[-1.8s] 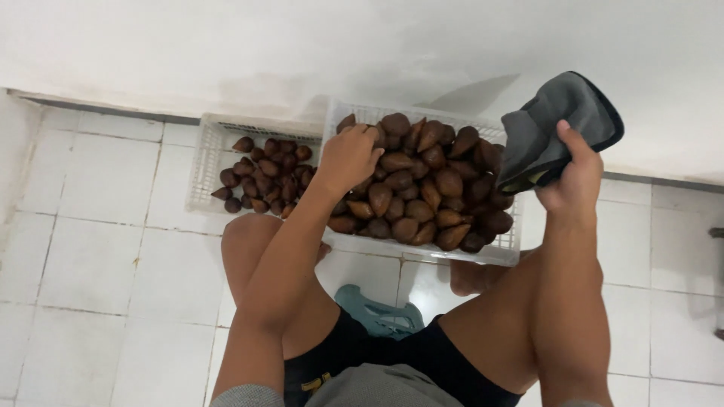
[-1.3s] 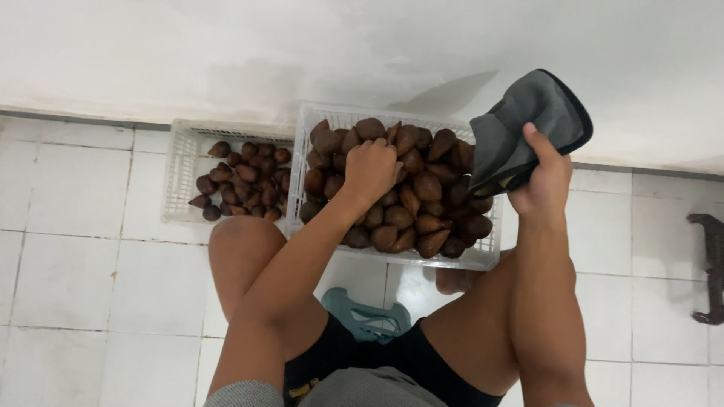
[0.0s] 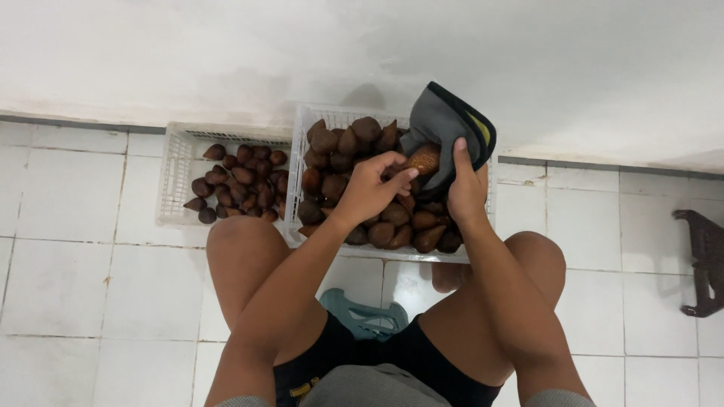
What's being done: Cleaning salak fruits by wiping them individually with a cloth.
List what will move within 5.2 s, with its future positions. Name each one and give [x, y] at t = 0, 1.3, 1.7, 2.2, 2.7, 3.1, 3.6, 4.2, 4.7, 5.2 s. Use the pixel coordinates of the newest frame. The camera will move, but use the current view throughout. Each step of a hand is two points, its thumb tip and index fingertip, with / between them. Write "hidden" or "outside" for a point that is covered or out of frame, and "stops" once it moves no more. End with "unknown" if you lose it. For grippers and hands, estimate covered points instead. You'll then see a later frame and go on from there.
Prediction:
gray and green cloth: [448, 128] [426, 177] [431, 139] [426, 162] [415, 148] [406, 172] [425, 138] [406, 145] [434, 144] [435, 138]
brown salak fruit: [423, 161] hidden [414, 171] [411, 170] [409, 170] [402, 163] [394, 155] [396, 176] [414, 166] [409, 162]
left hand: [414, 170]/[412, 172] [404, 186]/[406, 183] [411, 174]/[421, 159] [398, 166]/[409, 164] [408, 176]/[420, 159] [394, 169]/[402, 165] [394, 160]/[394, 136] [407, 179]/[406, 164] [400, 171]/[414, 162] [403, 177]/[399, 152]
right hand: [459, 137]/[469, 135] [425, 167]/[439, 142] [431, 153]/[439, 145] [418, 182]/[427, 154] [421, 146]/[428, 149] [414, 195]/[418, 145] [440, 133]/[421, 134] [421, 159]/[409, 149] [447, 137]/[442, 140] [441, 143]/[438, 143]

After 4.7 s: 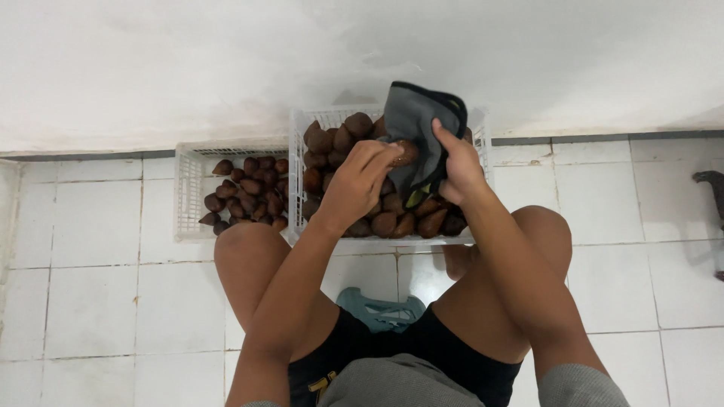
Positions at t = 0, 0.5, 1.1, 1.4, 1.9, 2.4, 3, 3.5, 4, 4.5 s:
gray and green cloth: [423, 130] [424, 125] [429, 124] [429, 123] [434, 122] [401, 131] [383, 140] [432, 124] [417, 127] [434, 126]
brown salak fruit: [402, 153] [399, 150] [395, 148] [395, 146] [389, 144] [397, 160] [394, 155] [391, 151] [391, 148] [381, 146]
left hand: [389, 159]/[401, 148] [396, 166]/[389, 142] [393, 161]/[385, 135] [391, 158]/[380, 137] [385, 152]/[373, 137] [399, 167]/[394, 150] [385, 157]/[384, 151] [390, 155]/[384, 138] [389, 155]/[383, 137] [375, 151]/[377, 132]
right hand: [433, 121]/[431, 126] [428, 128]/[429, 130] [446, 125]/[439, 115] [445, 124]/[438, 114] [444, 139]/[444, 124] [401, 132]/[408, 133] [395, 152]/[387, 129] [438, 119]/[441, 119] [418, 121]/[417, 126] [441, 136]/[433, 127]

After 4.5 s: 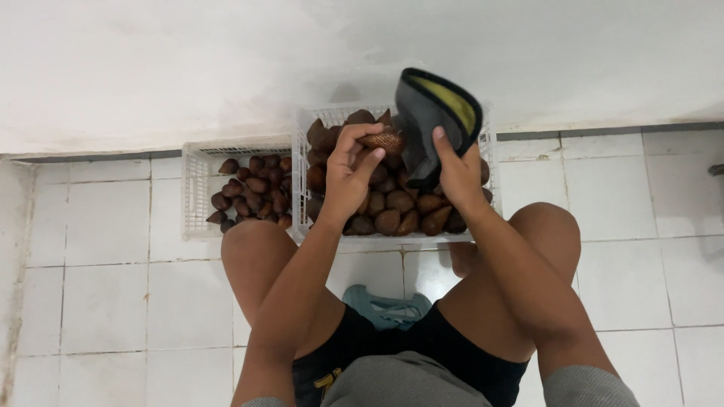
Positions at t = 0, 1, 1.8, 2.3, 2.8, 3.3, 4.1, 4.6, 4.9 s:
gray and green cloth: [438, 120] [426, 131] [507, 91] [543, 93] [506, 105] [483, 108] [458, 113] [424, 154] [429, 153]
brown salak fruit: [385, 141] [390, 152] [394, 158] [392, 156] [382, 145] [386, 144] [406, 169] [406, 185] [400, 180]
left hand: [378, 146]/[380, 127] [386, 153]/[389, 140] [389, 161]/[396, 142] [390, 160]/[395, 143] [379, 146]/[378, 129] [376, 143]/[375, 127] [404, 172]/[412, 139] [405, 187]/[418, 161] [396, 185]/[408, 157]
right hand: [445, 130]/[438, 121] [413, 145]/[420, 129] [497, 80]/[520, 87] [575, 76]/[547, 71] [498, 89]/[516, 85] [515, 93]/[494, 86] [504, 99]/[483, 91] [432, 195]/[425, 126] [423, 181]/[419, 133]

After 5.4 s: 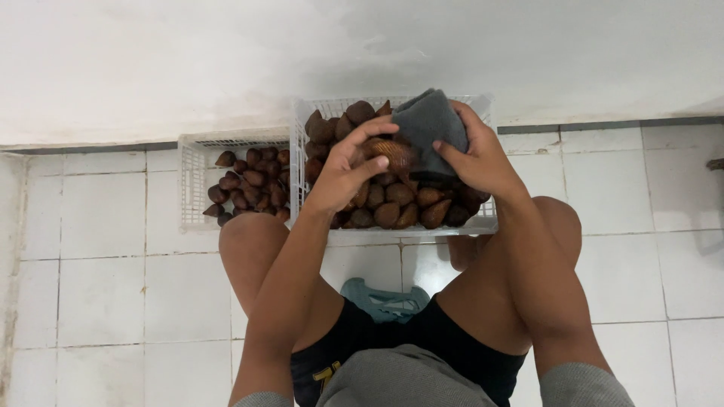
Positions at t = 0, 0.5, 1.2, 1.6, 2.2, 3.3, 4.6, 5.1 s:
gray and green cloth: [430, 133] [424, 137] [414, 126] [420, 126] [400, 123] [403, 121] [438, 110] [451, 119]
brown salak fruit: [389, 154] [392, 139] [362, 125] [376, 135] [389, 142] [390, 145] [379, 140] [394, 142]
left hand: [386, 160]/[392, 126] [392, 143]/[392, 121] [351, 134]/[347, 116] [373, 141]/[369, 124] [374, 149]/[373, 134] [386, 152]/[380, 123] [373, 149]/[369, 118] [378, 144]/[381, 119]
right hand: [436, 144]/[436, 108] [429, 149]/[422, 121] [431, 145]/[432, 99] [428, 139]/[444, 100] [417, 141]/[404, 107] [429, 134]/[413, 99] [459, 117]/[447, 81] [467, 129]/[482, 92]

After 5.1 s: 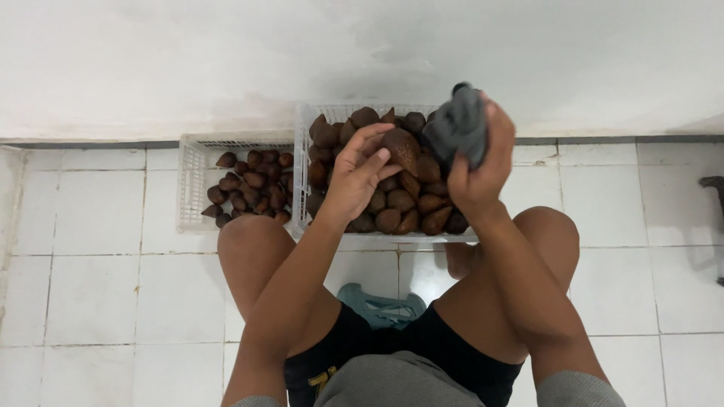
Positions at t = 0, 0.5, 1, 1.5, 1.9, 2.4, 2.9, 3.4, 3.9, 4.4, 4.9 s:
gray and green cloth: [458, 128] [438, 142] [404, 143] [438, 124] [429, 131] [406, 141] [403, 142] [285, 164] [226, 203] [267, 209] [257, 217]
brown salak fruit: [400, 148] [359, 121] [356, 124] [352, 127] [396, 151] [307, 109] [327, 141] [265, 167] [208, 184] hidden hidden
left hand: [384, 150]/[388, 126] [342, 125]/[344, 102] [392, 150]/[387, 121] [348, 127]/[345, 104] [391, 152]/[389, 127] [293, 113]/[293, 101] [330, 142]/[319, 121] [254, 157]/[247, 149] [58, 230]/[66, 207] [73, 199]/[70, 184] [73, 184]/[65, 168]
right hand: [474, 138]/[490, 103] [470, 148]/[438, 135] [428, 152]/[402, 132] [465, 132]/[448, 103] [454, 140]/[446, 106] [432, 150]/[412, 127] [405, 147]/[413, 118] [271, 166]/[275, 143] [209, 182]/[212, 189] [255, 198]/[280, 202] [225, 201]/[243, 203]

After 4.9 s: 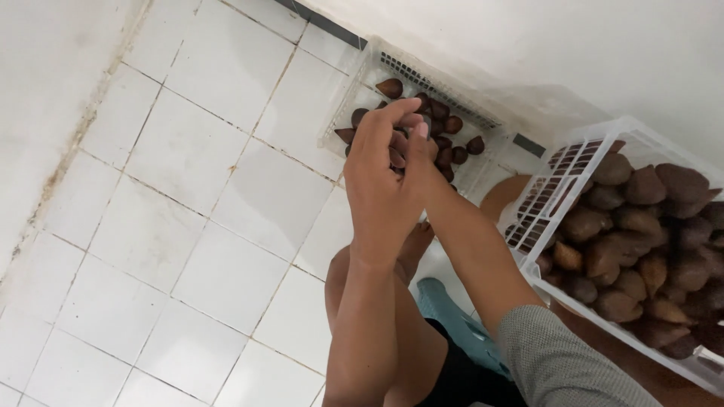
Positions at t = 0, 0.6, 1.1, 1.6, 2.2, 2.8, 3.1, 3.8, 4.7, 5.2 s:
gray and green cloth: [416, 184] [410, 196] [655, 281] outside outside outside outside outside outside outside
brown salak fruit: [682, 183] [682, 183] [682, 183] [682, 183] outside outside outside outside outside outside
left hand: [415, 127]/[418, 100] [399, 129]/[431, 109] [558, 158]/[583, 151] [653, 216]/[668, 189] [658, 181]/[681, 170] outside outside outside outside outside
right hand: [391, 147]/[397, 153] [409, 188]/[417, 176] [664, 292]/[688, 254] outside outside outside outside outside outside outside

